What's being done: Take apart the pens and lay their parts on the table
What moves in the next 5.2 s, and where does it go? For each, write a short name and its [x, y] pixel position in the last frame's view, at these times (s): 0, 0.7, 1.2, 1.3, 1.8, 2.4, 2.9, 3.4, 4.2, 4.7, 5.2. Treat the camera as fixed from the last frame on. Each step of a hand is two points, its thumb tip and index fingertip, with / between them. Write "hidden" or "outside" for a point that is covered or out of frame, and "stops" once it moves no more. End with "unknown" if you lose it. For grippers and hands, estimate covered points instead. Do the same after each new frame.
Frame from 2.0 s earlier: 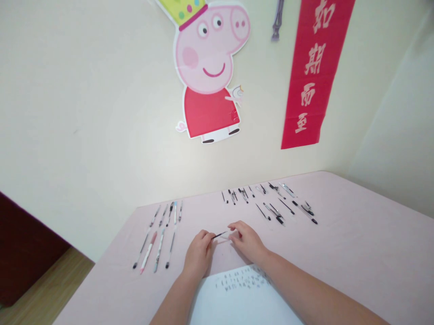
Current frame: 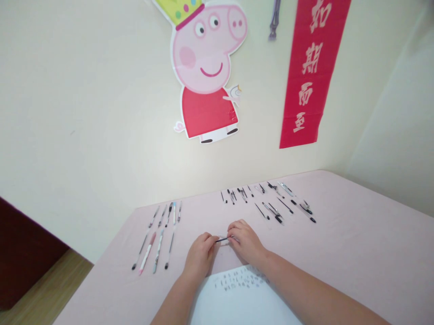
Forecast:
black ink refill: [222, 239] [230, 233] hidden hidden hidden hidden hidden hidden hidden hidden [226, 233]
left hand: [215, 244]/[221, 240] [210, 242]/[212, 241] [216, 246]/[222, 240] [217, 247]/[222, 240] [212, 238]/[208, 229] [209, 235]/[204, 233] [210, 234]/[206, 229] [210, 235]/[213, 230] [206, 232]/[205, 230] [222, 242]/[220, 239] [223, 243]/[220, 245]
right hand: [230, 239]/[227, 241] [239, 231]/[236, 233] [223, 243]/[221, 239] [221, 244]/[221, 241] [224, 234]/[227, 234] [224, 239]/[224, 236] [224, 239]/[223, 235] [224, 241]/[224, 237] [226, 234]/[226, 234] [227, 240]/[220, 239] [225, 244]/[218, 243]

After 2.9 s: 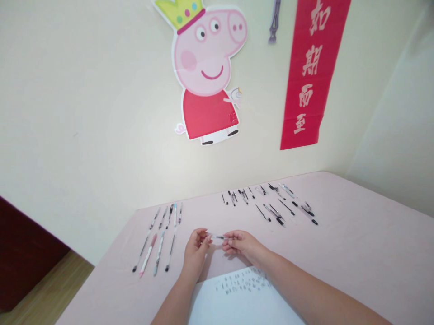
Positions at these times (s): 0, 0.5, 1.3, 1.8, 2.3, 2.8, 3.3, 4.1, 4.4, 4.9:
clear pen barrel: [216, 237] [218, 238] [217, 238] [222, 243] [223, 246] [226, 249] [226, 250] [228, 253] [229, 253] [225, 246]
left hand: [211, 236]/[207, 231] [211, 237]/[214, 232] [207, 234]/[206, 232] [223, 244]/[221, 241] [224, 245]/[221, 248] [222, 244]/[220, 247] [220, 244]/[222, 248] [218, 253]/[222, 243] [222, 254]/[229, 251] [217, 248]/[224, 248]
right hand: [225, 241]/[224, 237] [225, 243]/[225, 239] [227, 236]/[227, 236] [228, 242]/[221, 241] [226, 246]/[219, 246] [233, 237]/[229, 238] [230, 239]/[228, 241] [233, 233]/[231, 234] [235, 236]/[228, 233] [226, 253]/[223, 243]

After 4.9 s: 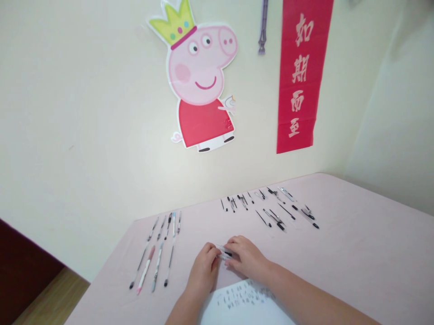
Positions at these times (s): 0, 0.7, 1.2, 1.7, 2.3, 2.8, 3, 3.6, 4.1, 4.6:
clear pen barrel: [225, 255] [220, 256] [220, 255] hidden hidden hidden hidden hidden hidden [249, 225]
black ink refill: [227, 249] hidden hidden hidden hidden hidden hidden hidden hidden [258, 227]
small clear pen cap: [237, 239] [237, 239] [237, 239] [237, 239] [237, 239] [237, 239] [237, 239] [237, 239] [237, 239] [243, 232]
left hand: [217, 259]/[224, 258] [210, 250]/[212, 251] [211, 251]/[213, 256] stops
right hand: [226, 264]/[223, 253] [225, 266]/[217, 252] [228, 269]/[216, 263] [229, 265]/[215, 255] [243, 246]/[232, 233] [252, 234]/[244, 223] [252, 233]/[245, 221] [250, 232]/[243, 221] [242, 236]/[235, 233] [237, 242]/[238, 247]

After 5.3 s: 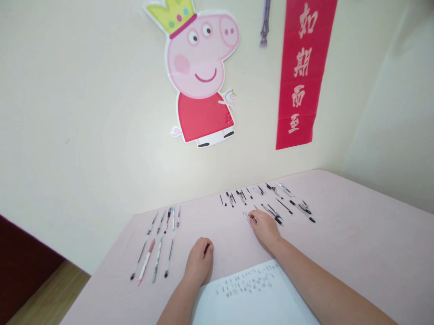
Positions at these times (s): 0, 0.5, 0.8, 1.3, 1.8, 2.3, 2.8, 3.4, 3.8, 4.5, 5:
clear pen with black end: [170, 258] [170, 258] [170, 258] [170, 258] [170, 258] hidden hidden [212, 258] [208, 262] [214, 266] [212, 267]
small clear pen cap: hidden hidden hidden hidden hidden hidden hidden hidden hidden [225, 239] [230, 228]
black pen end plug: hidden hidden hidden hidden hidden hidden hidden [211, 277] [206, 281] [208, 287] [206, 288]
left hand: [210, 246]/[212, 250] [210, 247]/[212, 250] [211, 248]/[213, 250] [211, 249]/[214, 252] [196, 240]/[201, 235] [174, 235]/[170, 236] [176, 238]/[177, 238] [214, 230]/[217, 232] [213, 234]/[217, 232] [223, 238]/[226, 239] [222, 239]/[224, 242]
right hand: [253, 218]/[249, 218] [249, 222]/[246, 223] [233, 247]/[233, 248] [233, 272]/[236, 269] [224, 261]/[229, 266] [224, 259]/[229, 263] [224, 258]/[229, 264] [224, 248]/[228, 258] [224, 247]/[231, 257] [226, 233]/[225, 236] [229, 227]/[230, 232]

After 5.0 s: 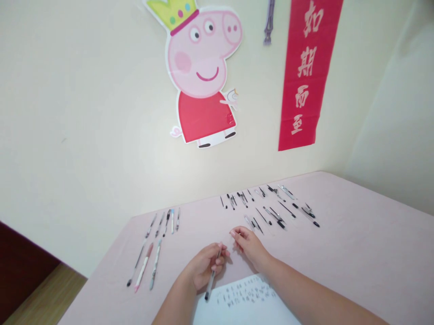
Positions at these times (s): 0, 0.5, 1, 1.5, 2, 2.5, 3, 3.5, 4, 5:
clear pen with black end: [213, 274] [214, 252] [210, 242] stops
small clear pen cap: [232, 233] [225, 251] [226, 255] [227, 259] stops
black pen end plug: [207, 297] [223, 267] [224, 249] [229, 241] stops
left hand: [223, 244]/[226, 248] [211, 235]/[213, 234] [202, 231]/[206, 231] [214, 237]/[215, 232] [214, 237]/[216, 236] stops
right hand: [231, 232]/[231, 237] [227, 255]/[222, 251] [225, 257]/[224, 256] [229, 239]/[229, 251] [228, 240]/[231, 253] [227, 243]/[231, 250] [229, 239]/[230, 249] [227, 244]/[228, 244] [228, 244]/[229, 246] [229, 236]/[229, 247]

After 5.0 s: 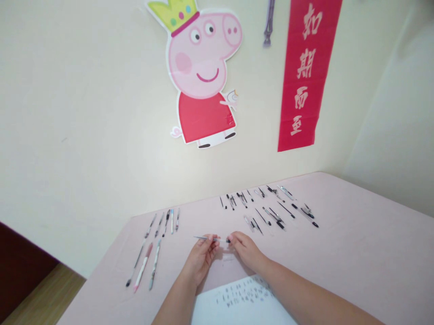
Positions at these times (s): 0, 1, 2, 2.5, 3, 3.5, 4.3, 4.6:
clear pen with black end: [212, 239] [212, 240] [212, 239] [211, 238] [206, 236] [210, 239] [206, 238] [189, 233]
left hand: [214, 237]/[214, 237] [214, 237]/[215, 237] [212, 237]/[214, 236] [211, 236]/[212, 235] [208, 235]/[210, 233] [215, 236]/[216, 237] [213, 234]/[213, 237] [195, 229]/[195, 230]
right hand: [229, 236]/[229, 247] [229, 239]/[229, 249] [228, 240]/[228, 244] [231, 243]/[229, 243] [230, 252]/[226, 251] [228, 247]/[225, 244] [230, 245]/[227, 247] [237, 241]/[234, 242]

